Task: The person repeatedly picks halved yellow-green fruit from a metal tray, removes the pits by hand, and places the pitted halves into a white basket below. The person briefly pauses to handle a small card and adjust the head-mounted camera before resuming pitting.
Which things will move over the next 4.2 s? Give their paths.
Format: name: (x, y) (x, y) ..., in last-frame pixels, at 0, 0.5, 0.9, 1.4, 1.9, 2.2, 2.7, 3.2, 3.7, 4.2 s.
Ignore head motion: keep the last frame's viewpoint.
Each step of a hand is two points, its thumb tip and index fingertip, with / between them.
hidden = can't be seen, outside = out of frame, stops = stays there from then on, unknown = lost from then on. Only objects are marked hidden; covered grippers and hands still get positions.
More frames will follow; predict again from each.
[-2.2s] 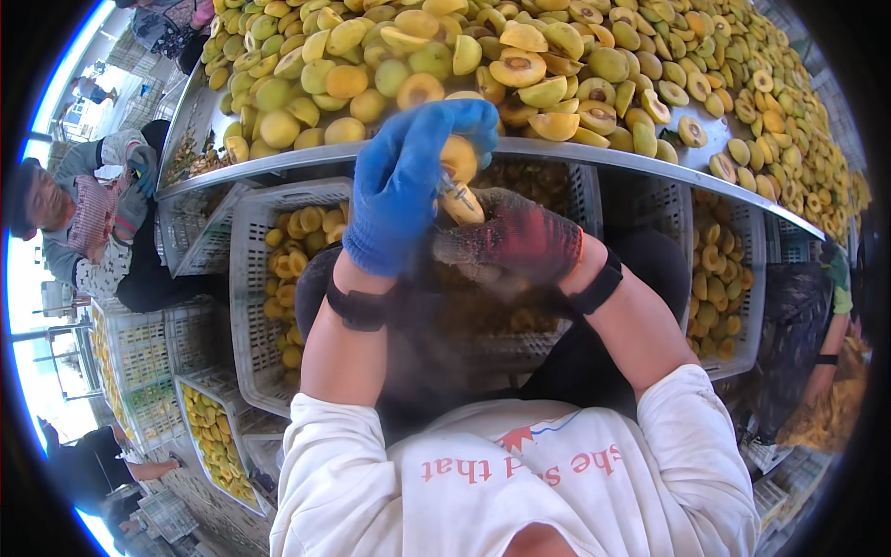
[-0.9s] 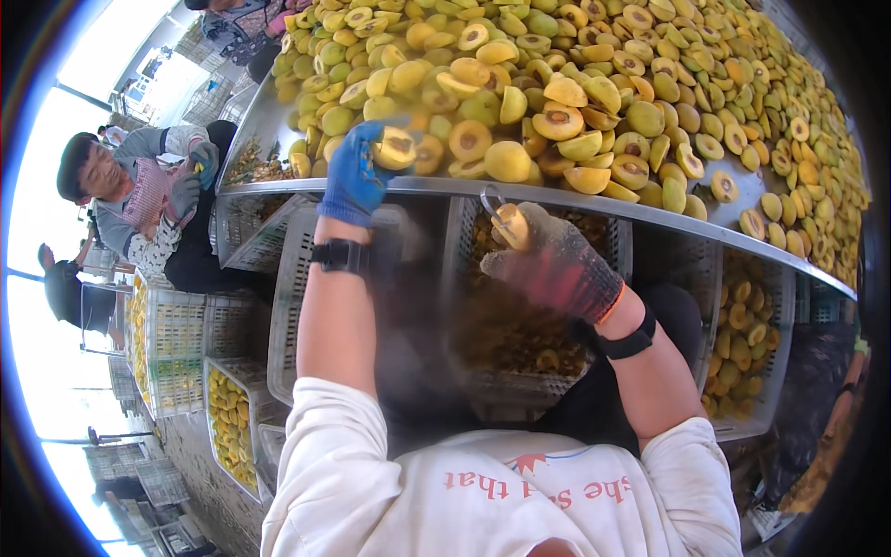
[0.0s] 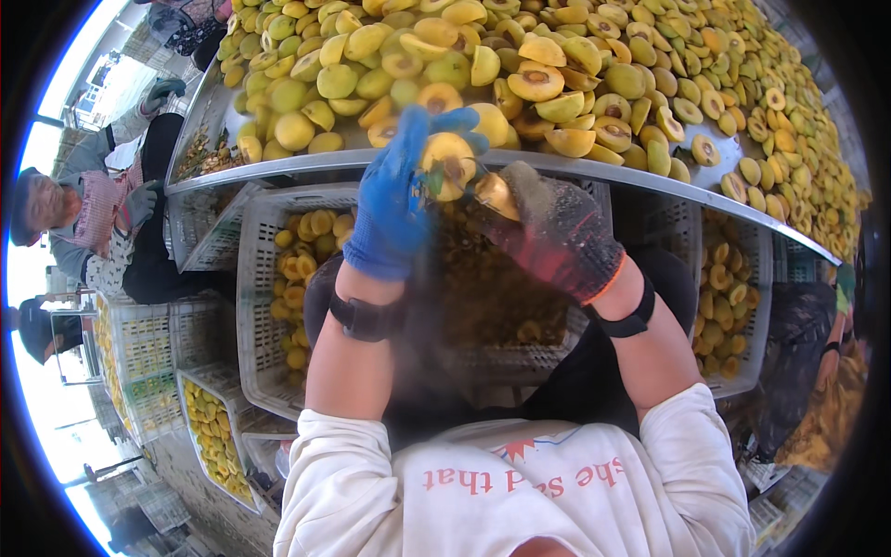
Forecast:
wooden-handled pitting knife: (493, 194) (478, 197) (475, 193) (465, 204) (474, 202) (475, 213) (469, 221) (493, 248) (495, 221) (523, 153)
yellow peach half: (445, 164) (452, 182) (447, 179) (452, 179) (451, 185) (457, 193) (468, 181) (412, 168) hidden hidden
left hand: (430, 127)/(462, 119) (446, 148)/(465, 132) (437, 139)/(464, 133) (453, 153)/(455, 137) (429, 140)/(468, 143) (436, 146)/(475, 163) (444, 138)/(492, 145) (365, 117)/(448, 120) (377, 136)/(344, 122) (434, 149)/(415, 80)
right hand: (499, 224)/(508, 173) (498, 202)/(499, 193) (496, 201)/(499, 195) (480, 221)/(484, 208) (492, 207)/(493, 201) (492, 224)/(495, 214) (463, 271)/(455, 265) (494, 290)/(479, 279) (484, 263)/(476, 226) (487, 185)/(490, 163)

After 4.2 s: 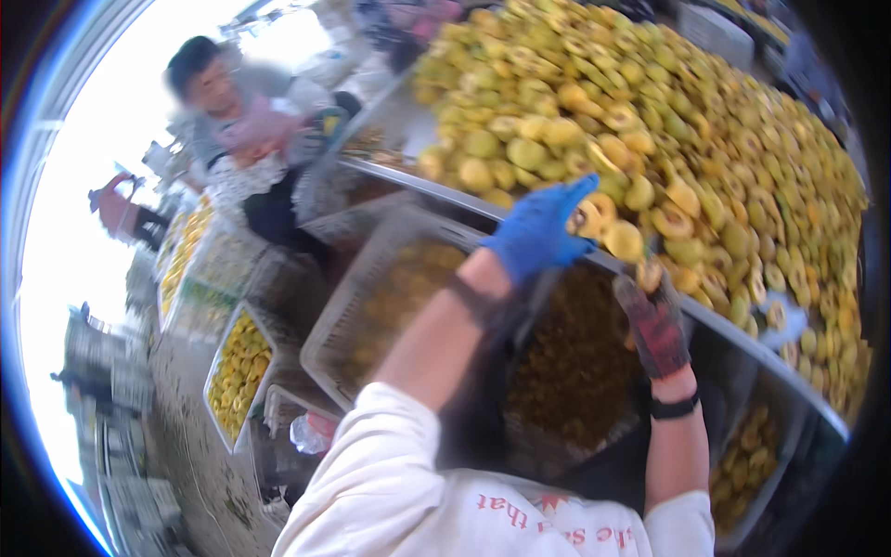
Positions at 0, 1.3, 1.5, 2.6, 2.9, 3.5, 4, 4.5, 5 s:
wooden-handled pitting knife: (649, 273) (625, 276) (615, 290) (605, 297) (604, 303) (595, 310) (584, 332) (597, 338) (570, 382)
yellow peach half: hidden (608, 253) (601, 261) (609, 269) (608, 273) (608, 281) (593, 277) (578, 272) (598, 358)
left hand: (586, 244)/(594, 185) (613, 252)/(621, 218) (615, 276)/(619, 209) (611, 238)/(626, 246) (611, 234)/(632, 251) (616, 235)/(631, 268) (631, 306)/(619, 322) (571, 214)/(602, 244) (586, 343)/(600, 322)
right hand: (618, 287)/(623, 272) (595, 300)/(607, 269) (617, 310)/(631, 280) (595, 318)/(597, 300) (584, 349)/(576, 323) (564, 325)/(571, 317) (572, 357)/(558, 354) (590, 358)/(580, 350) (571, 407)/(569, 374)

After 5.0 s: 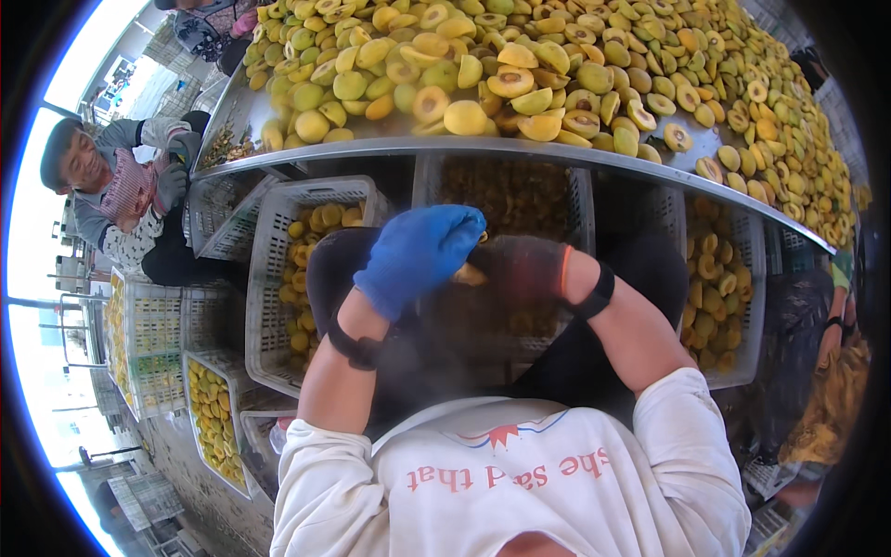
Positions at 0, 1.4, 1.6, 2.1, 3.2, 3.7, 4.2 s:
wooden-handled pitting knife: (469, 273) (501, 140) (501, 132) (473, 156) (462, 174) (456, 193) (484, 228)
yellow peach half: (430, 104) (411, 102) (451, 113) (450, 134) (450, 139) (455, 154) hidden
yellow peach half: hidden hidden hidden hidden (403, 109) (403, 109) (413, 125)
left hand: (459, 226)/(465, 201) (422, 117)/(407, 76) (460, 121)/(448, 75) (447, 118)/(452, 99) (427, 114)/(458, 110) (435, 109)/(483, 128) (402, 126)/(384, 115)
right hand: (482, 297)/(465, 267) (470, 160)/(477, 144) (467, 161)/(472, 140) (455, 179)/(467, 154) (435, 210)/(431, 194) (455, 230)/(441, 231) (485, 266)/(491, 236)

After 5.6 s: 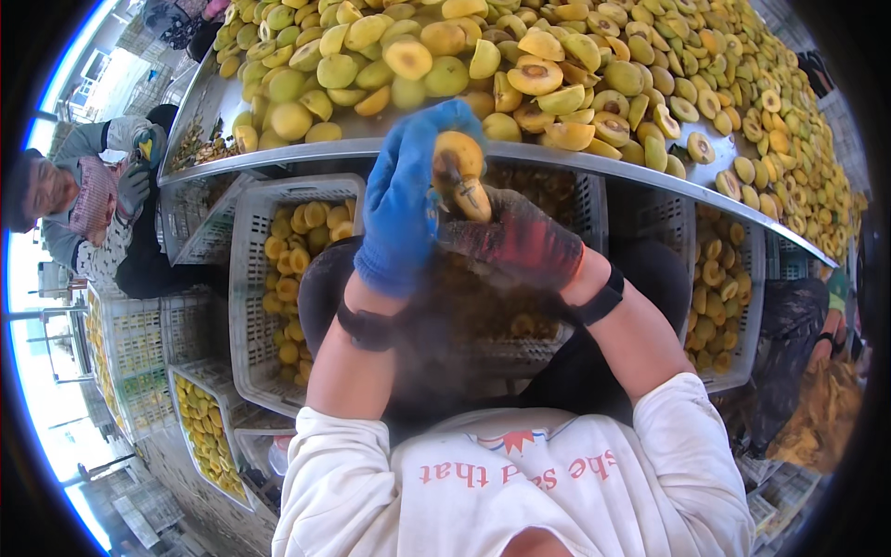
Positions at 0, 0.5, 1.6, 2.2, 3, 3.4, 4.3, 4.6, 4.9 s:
wooden-handled pitting knife: (472, 199) (487, 200) (485, 198) (508, 200) (509, 223) (503, 224) (530, 244) (534, 240) (545, 223)
yellow peach half: (457, 159) (474, 159) (472, 169) (468, 182) (487, 206) (489, 187) hidden hidden hidden
yellow peach half: hidden hidden hidden (454, 122) (454, 122) (454, 122) (441, 120) (424, 108) (460, 162)
left hand: (421, 130)/(459, 113) (431, 133)/(464, 114) (437, 141)/(467, 119) (454, 150)/(473, 124) (498, 152)/(509, 163) (471, 139)/(516, 134) (459, 116)/(421, 100) (458, 105)/(439, 91) (484, 158)/(467, 131)
right hand: (441, 242)/(437, 218) (452, 243)/(458, 222) (454, 237)/(455, 204) (516, 219)/(518, 192) (522, 234)/(526, 224) (492, 276)/(491, 264) (556, 256)/(553, 243) (560, 249)/(558, 240) (549, 253)/(557, 233)

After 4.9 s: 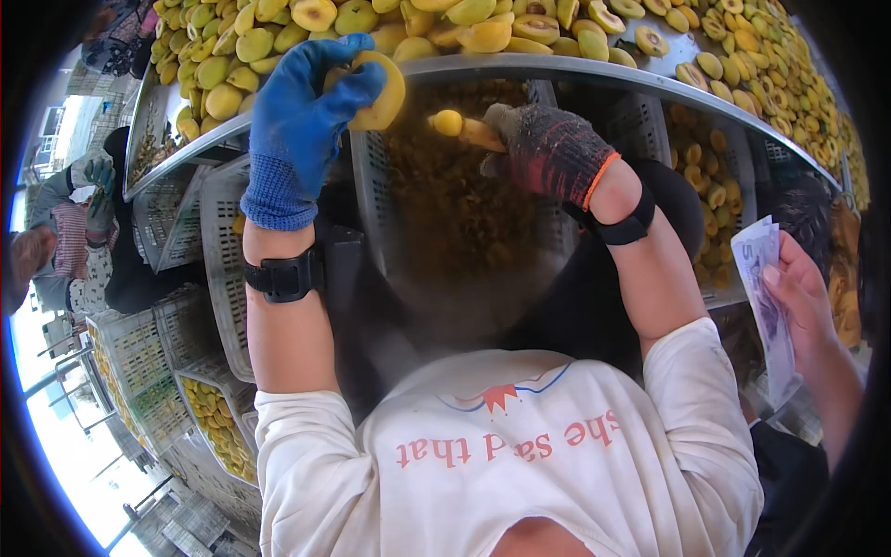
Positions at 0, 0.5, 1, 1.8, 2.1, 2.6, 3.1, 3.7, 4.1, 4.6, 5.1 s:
wooden-handled pitting knife: (479, 134) (457, 140) hidden hidden hidden hidden hidden hidden hidden hidden hidden
yellow peach half: (373, 91) (388, 115) (465, 181) hidden hidden hidden hidden hidden hidden hidden hidden
purple banknotes: (764, 299) (764, 299) (722, 252) (480, 234) (522, 254) (588, 274) (594, 284) (502, 152) (488, 168) (486, 196) (500, 179)
black smartphone: hidden hidden hidden hidden hidden hidden hidden hidden hidden (683, 446) (553, 259)
left hand: (373, 72)/(359, 55) (403, 98)/(394, 89) (699, 186)/(691, 200) (426, 147)/(428, 156) (458, 178)/(473, 162) (554, 305)/(596, 236) (573, 257)/(598, 248) (484, 133)/(501, 132) (477, 147)/(496, 144) (465, 180)/(497, 154) (486, 185)/(497, 151)
right hand: (488, 163)/(496, 142) (489, 166)/(484, 153) (521, 241)/(519, 232) (538, 210)/(534, 177) (572, 266)/(555, 232) (590, 300)/(601, 273) (624, 327)/(641, 292) (614, 440)/(615, 433) (620, 393)/(625, 384) (659, 502)/(671, 479) (589, 354)/(572, 306)

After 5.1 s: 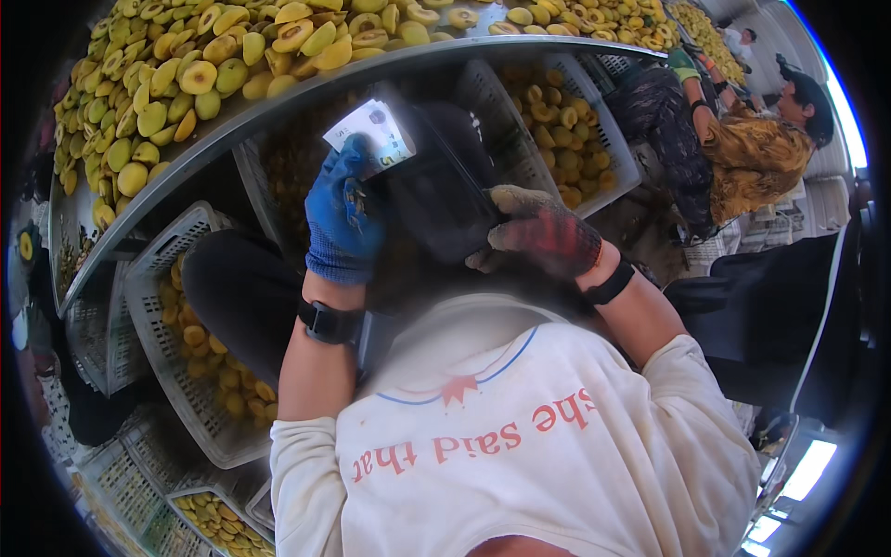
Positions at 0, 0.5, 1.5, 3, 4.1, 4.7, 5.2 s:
purple banknotes: (370, 138) (383, 122) (473, 229) (456, 257) (435, 164) (439, 151) (451, 163)
black smartphone: (434, 184) (448, 173) (442, 153) (500, 138) (494, 135) (491, 169) (484, 162)
left hand: (363, 156)/(363, 131) (376, 159)/(381, 129) (453, 231)/(470, 216) (444, 246)/(449, 246) (425, 157)/(423, 164) (456, 157)/(453, 158) (458, 179)/(452, 153)
right hand: (499, 235)/(468, 213) (508, 216)/(474, 187) (487, 186)/(470, 170) (544, 183)/(538, 148) (551, 185)/(532, 147) (524, 210)/(519, 185) (518, 203)/(508, 175)

